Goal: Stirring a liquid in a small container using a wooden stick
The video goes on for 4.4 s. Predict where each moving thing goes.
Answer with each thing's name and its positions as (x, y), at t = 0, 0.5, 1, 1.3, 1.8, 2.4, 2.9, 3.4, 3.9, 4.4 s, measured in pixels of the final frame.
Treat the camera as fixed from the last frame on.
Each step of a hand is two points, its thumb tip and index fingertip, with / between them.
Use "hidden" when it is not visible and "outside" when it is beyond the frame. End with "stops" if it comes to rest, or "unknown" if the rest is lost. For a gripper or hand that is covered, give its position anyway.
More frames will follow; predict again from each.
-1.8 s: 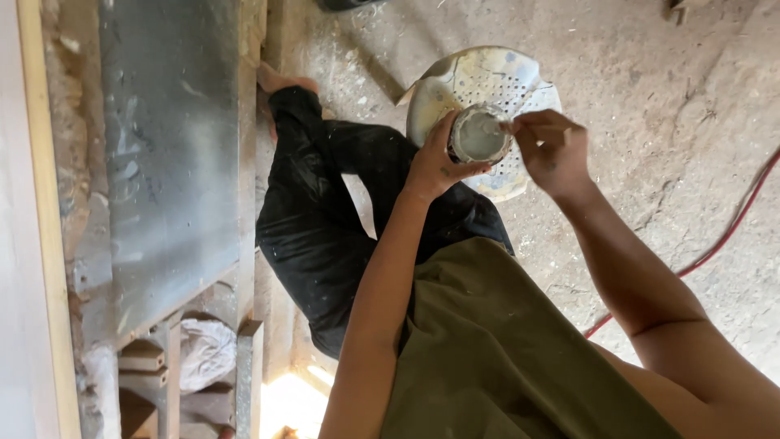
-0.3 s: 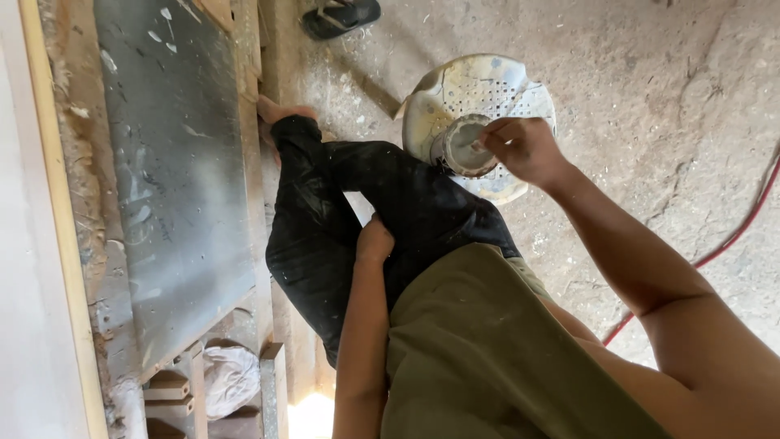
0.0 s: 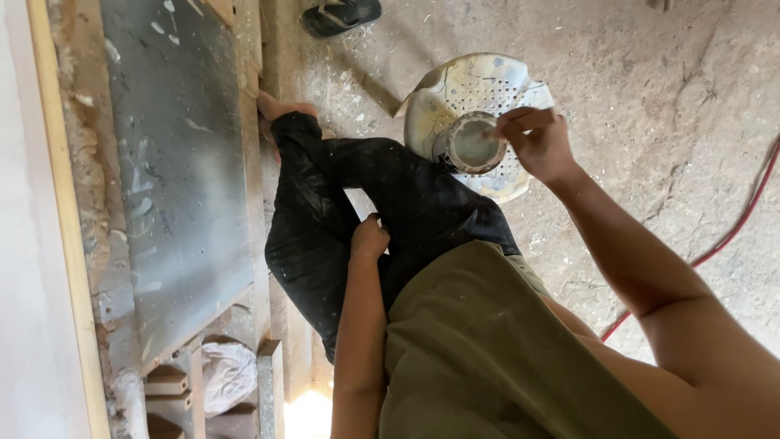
wooden stirring stick: (502, 130) (505, 127) (503, 130) (506, 128) (503, 148) (497, 129) stops
left hand: (378, 229)/(375, 217) (378, 238)/(383, 242) (376, 235)/(376, 225) (372, 207)/(367, 202) (483, 176)/(448, 121) (482, 174)/(449, 121) (481, 172)/(446, 119) (475, 175)/(446, 120) (472, 176)/(442, 124) (488, 171)/(449, 119)
right hand: (497, 120)/(496, 145) (498, 121)/(494, 140) (498, 120)/(492, 139) (494, 122)/(496, 139) (491, 157)/(480, 154) (487, 133)/(481, 137) (479, 130)/(468, 136) (482, 149)/(486, 167) (464, 152)/(479, 158) (520, 98)/(511, 127)

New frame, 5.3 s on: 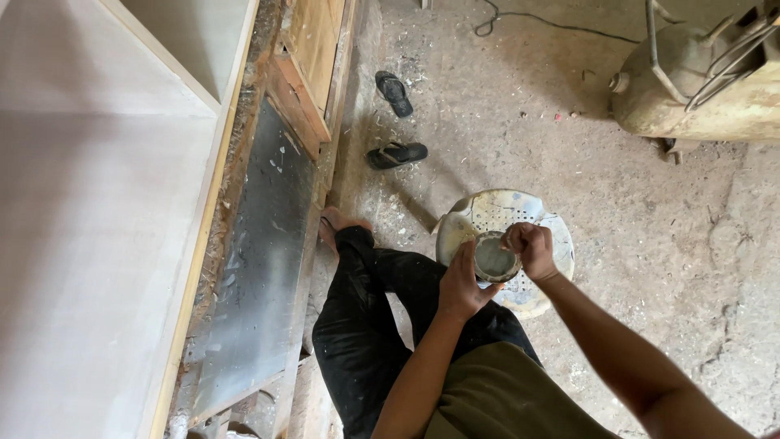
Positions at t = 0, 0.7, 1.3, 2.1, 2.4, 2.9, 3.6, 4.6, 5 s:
right hand: (524, 229)/(522, 253) (527, 241)/(527, 260) (495, 252)/(490, 245) (504, 245)/(499, 243) (503, 250)/(497, 247) (504, 247)/(499, 245) (504, 243)/(507, 256) (490, 256)/(488, 250) (492, 248)/(488, 242)

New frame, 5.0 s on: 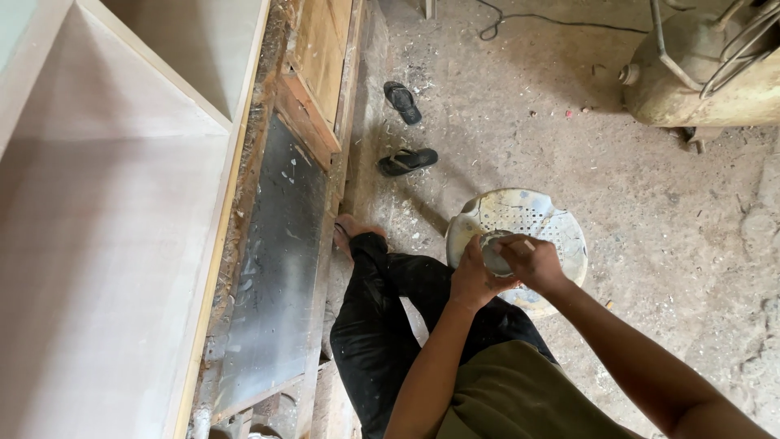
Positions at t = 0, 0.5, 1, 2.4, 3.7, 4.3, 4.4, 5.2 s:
right hand: (503, 249)/(498, 243) (507, 254)/(504, 254) (503, 251)/(501, 245) (508, 261)/(507, 261) (505, 250)/(501, 246) (510, 268)/(504, 260) (517, 256)/(510, 250) (509, 261)/(500, 254)

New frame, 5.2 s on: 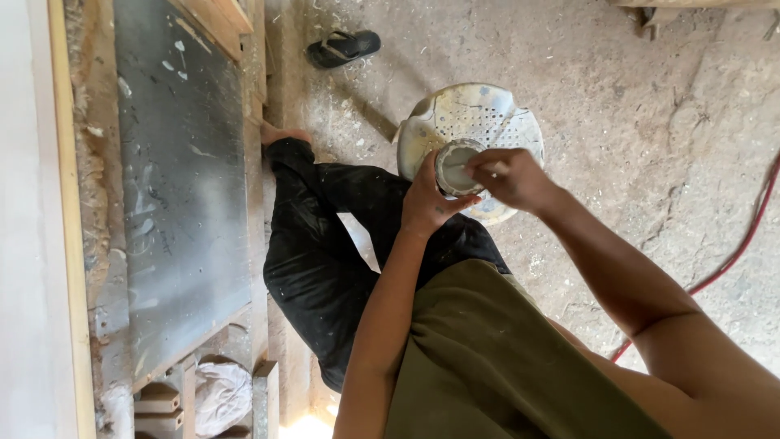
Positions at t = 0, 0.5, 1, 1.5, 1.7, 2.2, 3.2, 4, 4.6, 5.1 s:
wooden stirring stick: (485, 167) (492, 153) (493, 154) (490, 163) (489, 158) (481, 155) (498, 152) (492, 172) stops
right hand: (473, 174)/(463, 167) (478, 150)/(475, 154) (485, 149)/(488, 169) (479, 168)/(484, 180) (475, 161)/(474, 164) (466, 165)/(463, 156) (482, 155)/(483, 152) (469, 170)/(469, 166) (482, 178)/(474, 175) (484, 173)/(476, 170)

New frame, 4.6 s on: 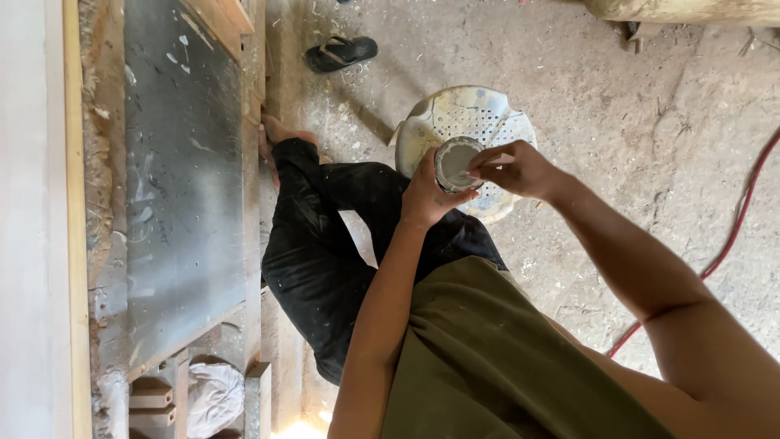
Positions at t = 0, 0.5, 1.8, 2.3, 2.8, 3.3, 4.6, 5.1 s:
wooden stirring stick: (489, 166) (488, 163) (478, 154) (469, 142) (474, 151) (477, 155) (473, 151) (470, 150)
right hand: (476, 171)/(469, 168) (479, 166)/(471, 163) (497, 131)/(492, 150) (484, 120)/(476, 142) (483, 136)/(489, 159) (480, 137)/(491, 158) (492, 145)/(487, 152) (499, 127)/(492, 149)

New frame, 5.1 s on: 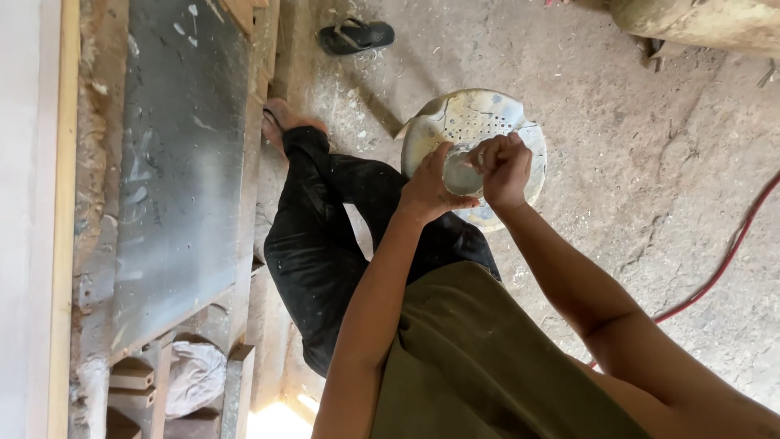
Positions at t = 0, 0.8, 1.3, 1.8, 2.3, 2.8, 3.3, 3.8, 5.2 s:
right hand: (511, 139)/(502, 161) (462, 165)/(460, 191) (497, 151)/(483, 172) (498, 137)/(501, 171) (516, 138)/(496, 161) (501, 152)/(495, 181) (493, 163)/(491, 184) (500, 146)/(494, 165) (494, 154)/(492, 180)

